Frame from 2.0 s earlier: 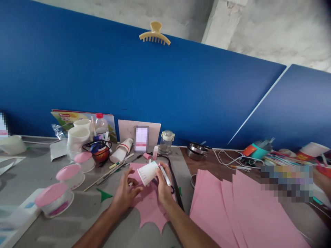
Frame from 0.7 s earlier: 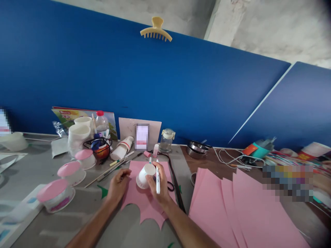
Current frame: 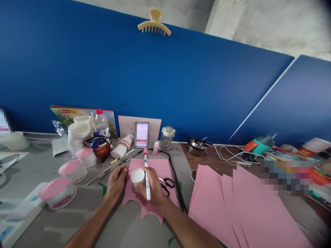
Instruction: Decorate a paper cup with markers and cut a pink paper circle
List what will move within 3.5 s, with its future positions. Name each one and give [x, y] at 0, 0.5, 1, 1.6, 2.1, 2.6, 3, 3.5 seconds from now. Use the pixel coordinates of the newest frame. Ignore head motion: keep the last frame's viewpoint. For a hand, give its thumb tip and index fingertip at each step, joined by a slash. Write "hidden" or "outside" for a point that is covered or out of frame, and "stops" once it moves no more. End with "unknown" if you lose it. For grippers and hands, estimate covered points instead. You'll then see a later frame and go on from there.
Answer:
white marker with purple tip: [148, 186] [147, 187] [155, 191] [150, 186] [145, 187] [144, 187] [142, 188] [140, 196]
small white cap of purple marker: hidden [121, 171] [120, 167] [125, 167] [126, 170] [127, 173] [127, 174] [126, 176]
left hand: [128, 168]/[129, 170] [128, 170]/[127, 168] [120, 163]/[120, 160] [125, 168]/[127, 164] [125, 168]/[126, 170] [127, 170]/[127, 172] [126, 170]/[128, 173] [124, 167]/[128, 175]
right hand: [138, 184]/[141, 169] [137, 184]/[139, 171] [147, 185]/[143, 172] [147, 185]/[140, 176] [142, 185]/[138, 183] [140, 186]/[137, 184] [137, 189]/[135, 185] [134, 193]/[129, 188]

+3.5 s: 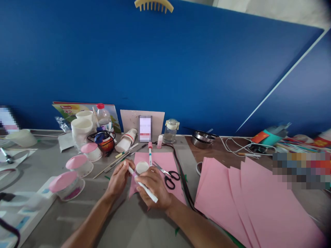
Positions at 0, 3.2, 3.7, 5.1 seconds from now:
white marker with purple tip: [146, 189] hidden [123, 156] [123, 156]
black-handled scissors: [167, 174] [167, 174] [167, 174] [158, 172]
right hand: [139, 187]/[135, 182] [144, 175]/[148, 155] [156, 164]/[153, 155] [164, 170]/[160, 165]

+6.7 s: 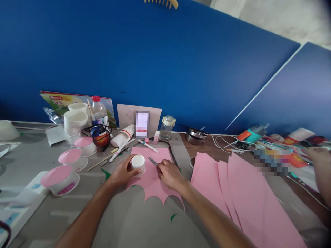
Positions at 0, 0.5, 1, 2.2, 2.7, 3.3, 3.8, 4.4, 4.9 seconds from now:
white marker with teal band: [149, 146] [149, 146] [150, 147] [141, 151] [143, 155] [191, 129] [161, 152] [169, 160] [167, 162]
left hand: [139, 169]/[138, 157] [139, 169]/[138, 157] [140, 172]/[140, 159] [130, 159]/[134, 157] [131, 159]/[136, 159] [128, 152]/[130, 152] [140, 171]/[140, 153] [139, 172]/[139, 157] [139, 174]/[137, 160]
right hand: [160, 173]/[157, 170] [163, 171]/[160, 168] [158, 153]/[155, 151] [139, 151]/[135, 152] [140, 154]/[137, 156] [198, 132]/[196, 130] [164, 150]/[159, 151] [169, 159]/[164, 157] [166, 163]/[162, 161]

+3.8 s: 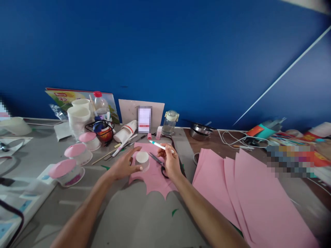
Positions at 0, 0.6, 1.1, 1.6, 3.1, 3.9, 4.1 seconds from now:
white paper cup: [142, 161] [142, 162] [143, 161] [149, 164] [145, 161] [148, 165] [149, 167]
white marker with teal band: [162, 147] [170, 156] [169, 157] [167, 157] [166, 155] [163, 158] [163, 158]
black-handled scissors: [160, 164] [160, 164] [162, 161] [160, 160] [183, 157] stops
pink paper sheet with scalloped edge: [154, 171] [154, 171] [154, 171] [157, 165] [157, 163] [153, 159] [154, 159]
left hand: [142, 166]/[142, 148] [141, 166]/[141, 152] [141, 168]/[139, 155] [146, 170]/[145, 157] [142, 169]/[138, 154] [145, 172]/[142, 158] [146, 173]/[144, 159]
right hand: [165, 146]/[161, 146] [170, 154]/[166, 153] [168, 158]/[164, 156] [163, 159]/[159, 154] [163, 167]/[157, 158] [160, 172]/[155, 158] [159, 172]/[156, 158]

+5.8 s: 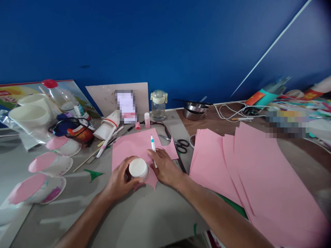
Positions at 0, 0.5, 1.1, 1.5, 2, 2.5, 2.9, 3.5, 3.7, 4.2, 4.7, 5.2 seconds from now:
white marker with teal band: [154, 151] [160, 148] [161, 148] [159, 150] [157, 150] [155, 150] [152, 151] [152, 151] [152, 152] [151, 152] [151, 152] [158, 158]
left hand: [142, 176]/[137, 158] [142, 176]/[138, 158] [136, 173]/[143, 159] [136, 173]/[143, 157] [136, 174]/[143, 157] [136, 173]/[142, 161] [135, 172]/[141, 164] [133, 173]/[143, 165] stops
right hand: [153, 164]/[146, 151] [155, 156]/[152, 142] [158, 150]/[156, 145] [157, 151]/[154, 147] [155, 151]/[153, 149] [152, 150]/[150, 151] [150, 151]/[149, 154] [150, 152]/[150, 156] [150, 152]/[150, 157] [148, 153]/[147, 157] [149, 153]/[147, 159] [157, 160]/[153, 163]

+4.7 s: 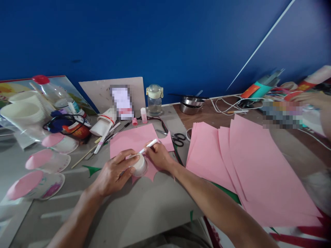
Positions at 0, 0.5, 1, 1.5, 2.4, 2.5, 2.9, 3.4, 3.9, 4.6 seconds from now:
white marker with teal band: [148, 146] [154, 152] [153, 172] [152, 192] [159, 180] [162, 176] [164, 168] [163, 174] [144, 205] [139, 197]
right hand: [146, 148]/[145, 153] [154, 154]/[149, 157] [152, 176]/[143, 178] [148, 198]/[141, 196] [155, 180]/[151, 183] [157, 176]/[152, 179] [160, 168]/[154, 168] [158, 172]/[154, 176] [139, 212]/[133, 206] [134, 198]/[133, 197]

